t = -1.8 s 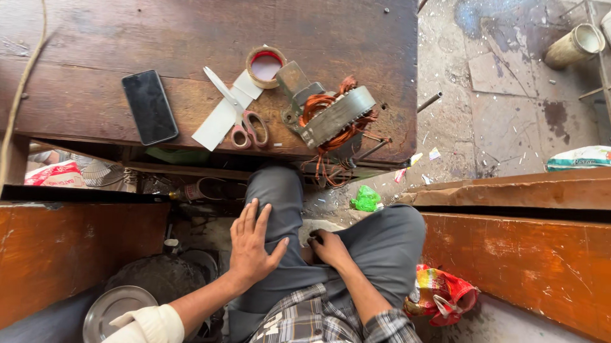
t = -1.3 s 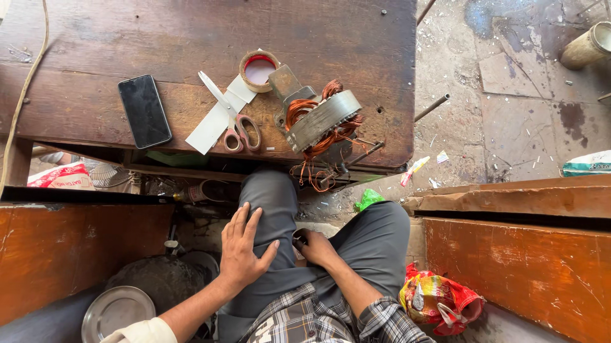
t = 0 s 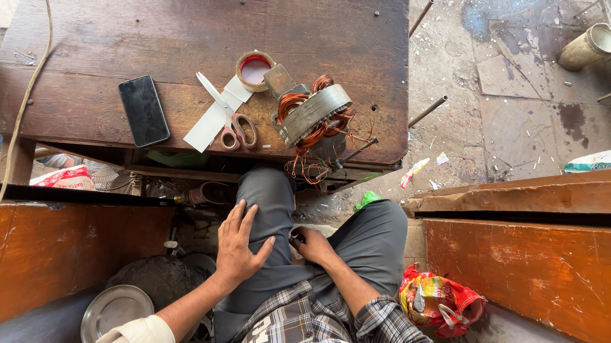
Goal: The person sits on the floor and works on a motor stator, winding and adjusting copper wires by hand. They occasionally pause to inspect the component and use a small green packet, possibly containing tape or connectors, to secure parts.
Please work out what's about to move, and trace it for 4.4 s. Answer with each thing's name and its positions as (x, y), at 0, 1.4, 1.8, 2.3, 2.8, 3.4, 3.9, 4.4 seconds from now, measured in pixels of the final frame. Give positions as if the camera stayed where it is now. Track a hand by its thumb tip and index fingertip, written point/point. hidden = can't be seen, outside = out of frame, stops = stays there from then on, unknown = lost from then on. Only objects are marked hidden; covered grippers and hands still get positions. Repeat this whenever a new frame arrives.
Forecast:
motor stator with copper windings: (315, 114) (319, 96) (322, 100) (319, 98) (319, 99) (318, 97) (307, 93) (310, 97)
left hand: (271, 240)/(254, 207) (296, 128)/(300, 92) (297, 130)/(304, 97) (295, 130)/(301, 98) (296, 128)/(301, 100) (295, 126)/(300, 99) (272, 110)/(280, 97) (282, 114)/(288, 102)
right hand: (291, 239)/(294, 233) (302, 147)/(314, 127) (300, 146)/(311, 132) (303, 146)/(311, 129) (299, 144)/(309, 130) (307, 137)/(312, 134) (296, 141)/(302, 128) (299, 135)/(301, 133)

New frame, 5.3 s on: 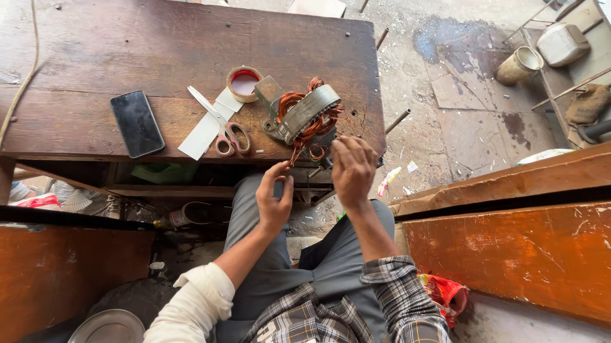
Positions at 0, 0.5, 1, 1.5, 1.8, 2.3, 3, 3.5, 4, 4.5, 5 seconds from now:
right hand: (332, 147)/(336, 141) (317, 161)/(322, 151) (316, 172)/(328, 155) (314, 176)/(314, 167) (305, 179)/(334, 151) (344, 147)/(355, 136) (319, 169)/(328, 154) (317, 198)/(334, 183) (292, 242)/(297, 230) stops

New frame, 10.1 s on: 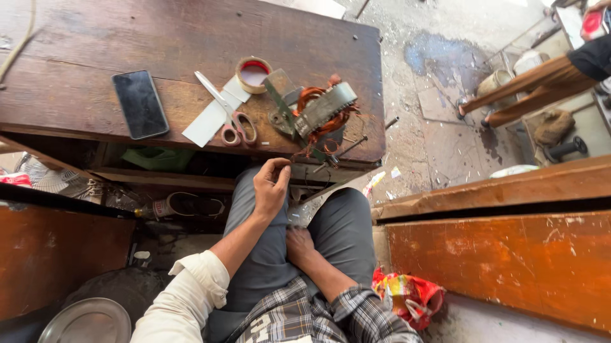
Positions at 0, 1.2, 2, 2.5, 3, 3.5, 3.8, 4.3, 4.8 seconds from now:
left hand: (287, 167)/(288, 163) (282, 170)/(284, 167) (282, 170)/(284, 166) (285, 170)/(285, 173) (278, 170)/(280, 165) (306, 116)/(307, 103) (306, 114)/(307, 107) (304, 117)/(305, 109) (303, 118)/(306, 112)
right hand: (284, 245)/(283, 236) (285, 245)/(288, 236) (276, 245)/(276, 237) (279, 241)/(283, 232) (284, 228)/(287, 218) (328, 154)/(338, 141) (309, 150)/(319, 134) (304, 149)/(315, 137) (304, 151)/(317, 137)

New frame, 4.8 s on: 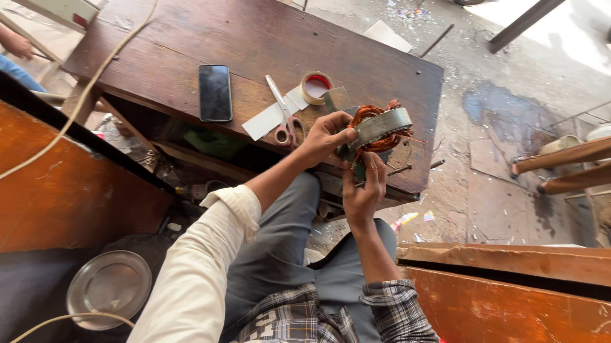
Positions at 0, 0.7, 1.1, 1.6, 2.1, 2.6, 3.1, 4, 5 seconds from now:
left hand: (350, 130)/(354, 127) (348, 130)/(351, 126) (347, 129)/(350, 125) (346, 131)/(348, 128) (337, 143)/(337, 125) (247, 223)/(254, 226) (258, 207)/(260, 204) (250, 212)/(253, 209) (282, 196)/(267, 165)
right hand: (344, 162)/(360, 150) (340, 165)/(356, 149) (338, 167)/(355, 150) (334, 174)/(356, 153) (333, 198)/(358, 181) (304, 231)/(308, 216) (303, 243)/(307, 234) (308, 254)/(313, 242) (301, 246)/(303, 239)

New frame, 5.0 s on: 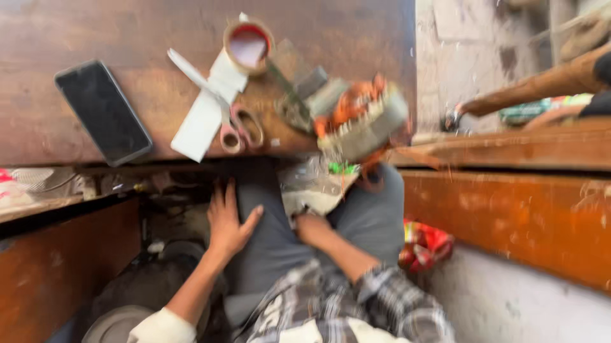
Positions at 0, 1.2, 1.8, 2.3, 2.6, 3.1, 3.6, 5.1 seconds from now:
motor stator with copper windings: (363, 129) (363, 129) (363, 129) (361, 149) (363, 153) (354, 145) (362, 149) (355, 145)
left hand: (263, 209)/(232, 178) (249, 203)/(221, 180) (273, 212)/(248, 177) (341, 180)/(335, 142) (343, 182)/(337, 143) (335, 180)/(324, 139) (343, 188)/(329, 133) (338, 195)/(324, 115)
right hand: (301, 230)/(300, 220) (291, 223)/(290, 212) (325, 222)/(327, 216) (337, 202)/(389, 175) (334, 208)/(377, 183) (359, 219)/(365, 207) (342, 192)/(347, 180) (356, 179)/(363, 164)

